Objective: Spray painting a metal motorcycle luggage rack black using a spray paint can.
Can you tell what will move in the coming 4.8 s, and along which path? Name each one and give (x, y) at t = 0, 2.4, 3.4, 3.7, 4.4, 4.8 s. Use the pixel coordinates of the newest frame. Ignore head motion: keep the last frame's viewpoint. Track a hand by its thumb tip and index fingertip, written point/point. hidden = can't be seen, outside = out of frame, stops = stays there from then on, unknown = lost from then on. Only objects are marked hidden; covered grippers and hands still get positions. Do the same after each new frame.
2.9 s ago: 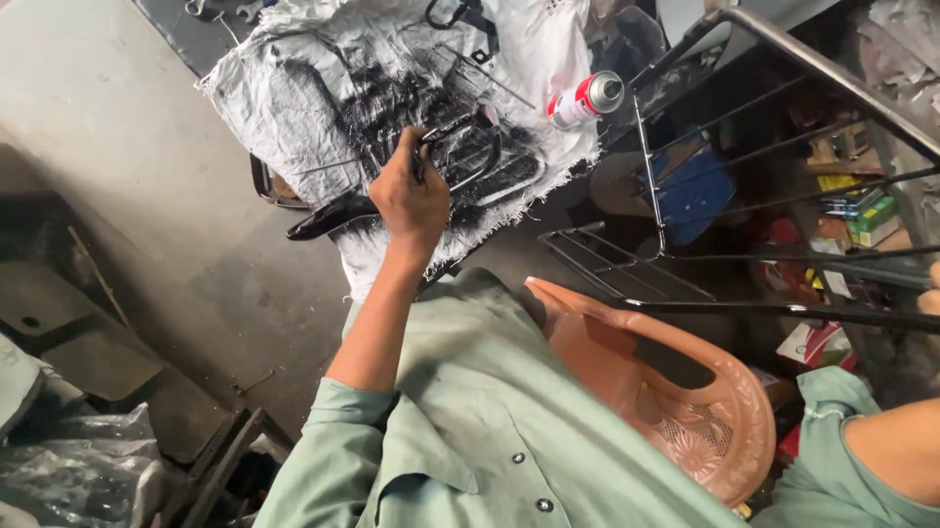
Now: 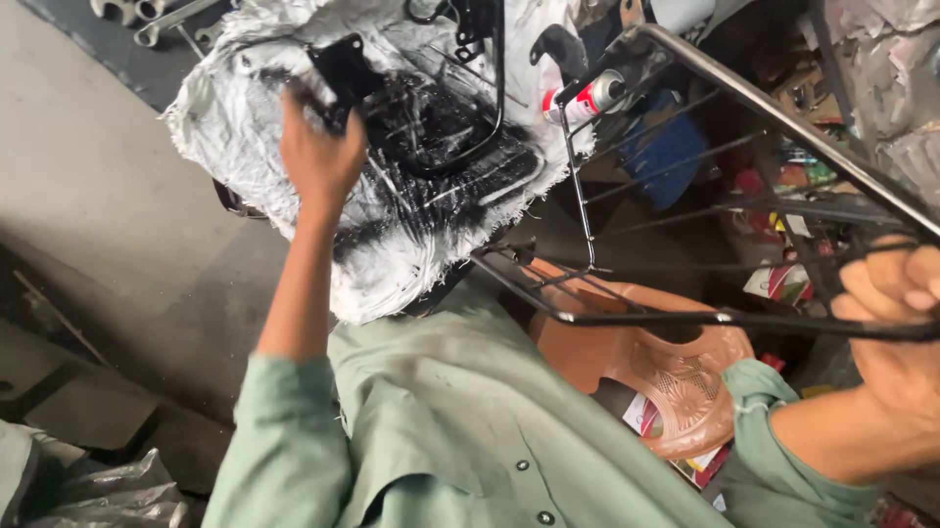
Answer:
metal wire luggage rack: (712, 205) (446, 51) (380, 58) stops
red and white spray paint can: (585, 98) (585, 98) (671, 2) (643, 15) outside outside
black metal mounting plate: (341, 76) (348, 33) stops
left hand: (355, 114)/(307, 90) (268, 348)/(250, 353) (339, 344)/(299, 360) (362, 340)/(330, 354) (391, 371)/(361, 394) (384, 371)/(359, 392)
right hand: (934, 295)/(938, 318) (324, 5)/outside outside (632, 4)/outside (570, 8)/outside (582, 4)/outside

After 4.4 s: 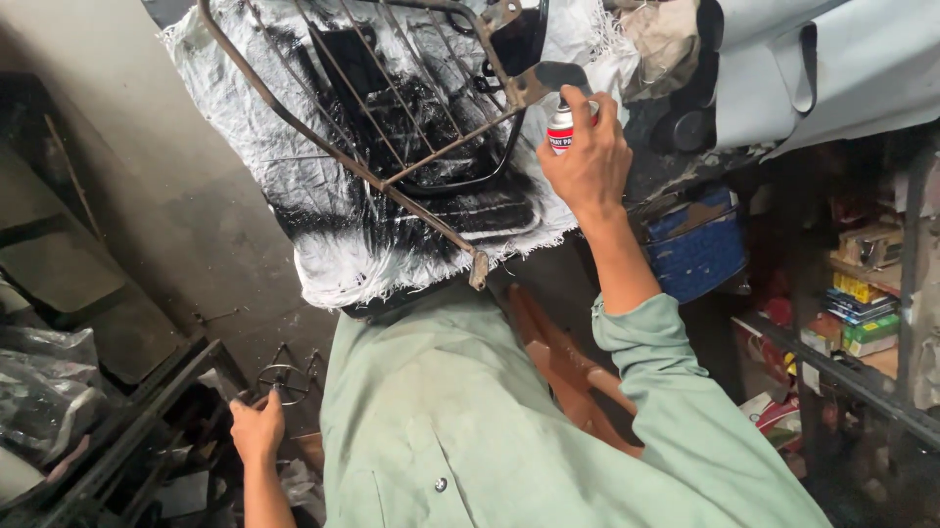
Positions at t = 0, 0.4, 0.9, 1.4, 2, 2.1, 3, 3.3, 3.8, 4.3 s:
red and white spray paint can: (567, 132) (579, 143) (544, 146) (523, 84) (512, 70) (530, 101) (591, 342) (554, 324) (825, 185) (826, 82)
left hand: (276, 391)/(241, 399) (268, 390)/(238, 398) (265, 387)/(236, 392) (272, 397)/(249, 408) (272, 398)/(248, 408) (271, 395)/(246, 404) (204, 338)/(164, 335) (214, 337)/(173, 332) (270, 324)/(229, 330) (353, 365)/(309, 371)
right hand: (549, 138)/(569, 86) (561, 141)/(585, 95) (532, 146)/(545, 99) (517, 88)/(522, 31) (507, 75)/(515, 15) (521, 70)/outside (618, 299)/(676, 236) (610, 287)/(672, 227) (739, 121)/(792, 54) (763, 70)/outside

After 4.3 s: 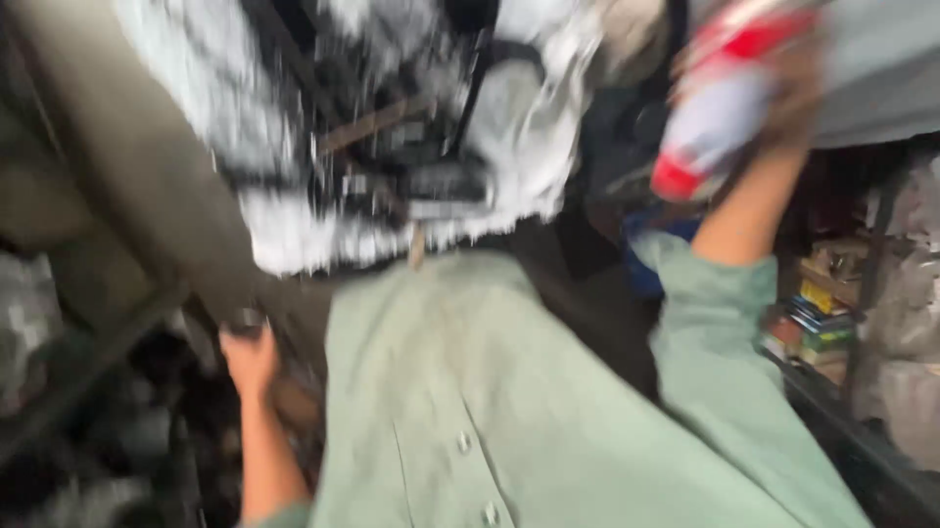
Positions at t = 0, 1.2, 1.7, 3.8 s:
red and white spray paint can: (727, 100) (538, 91) (519, 106) (164, 52)
left hand: (266, 333)/(220, 335) (289, 353)/(250, 360) (291, 353)/(253, 363) (262, 395)/(242, 407)
right hand: (678, 77)/(728, 1) (521, 99)/(531, 47) (502, 113)/(513, 65) (160, 58)/(161, 40)

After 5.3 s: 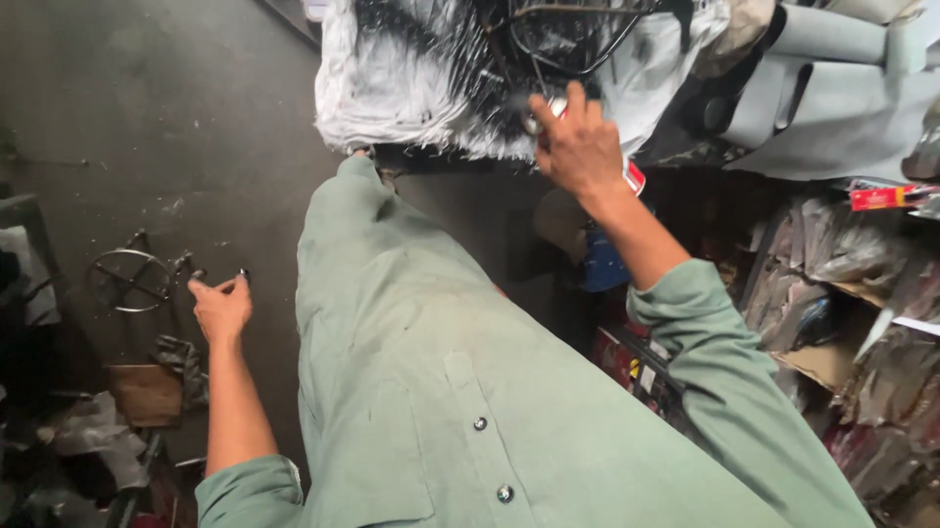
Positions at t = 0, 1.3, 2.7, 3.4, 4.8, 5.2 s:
red and white spray paint can: (587, 144) (569, 161) (531, 235) (556, 199) (535, 171) (534, 145)
left hand: (241, 277)/(202, 281) (102, 180)/(55, 167) (71, 142)/outside (202, 236)/(142, 202) outside outside
right hand: (545, 148)/(534, 99) (550, 172)/(565, 122) (546, 204)/(582, 206) (564, 166)/(601, 160) (525, 168)/(554, 143) (520, 142)/(557, 118)

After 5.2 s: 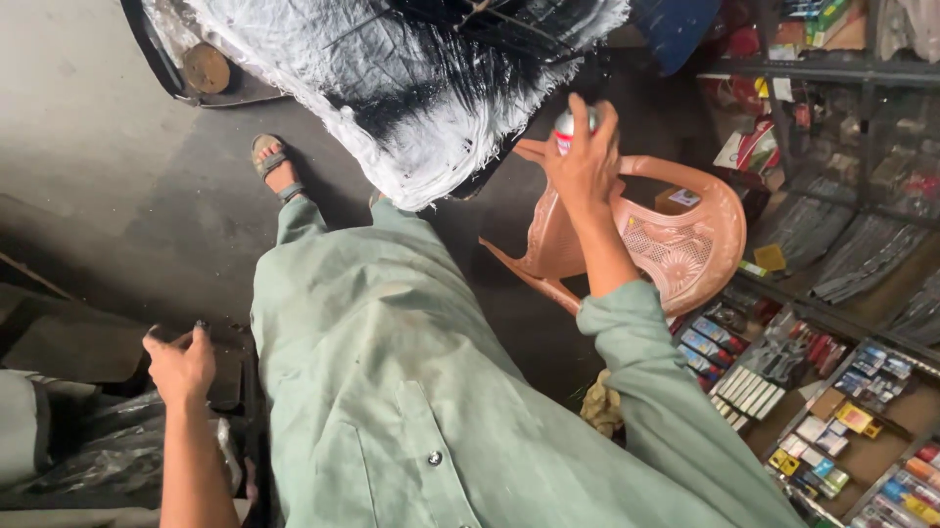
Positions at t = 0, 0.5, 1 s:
red and white spray paint can: (573, 132) (554, 129) (547, 107)
right hand: (555, 134)/(576, 94) (547, 90)/(588, 56) (534, 63)/(580, 21)

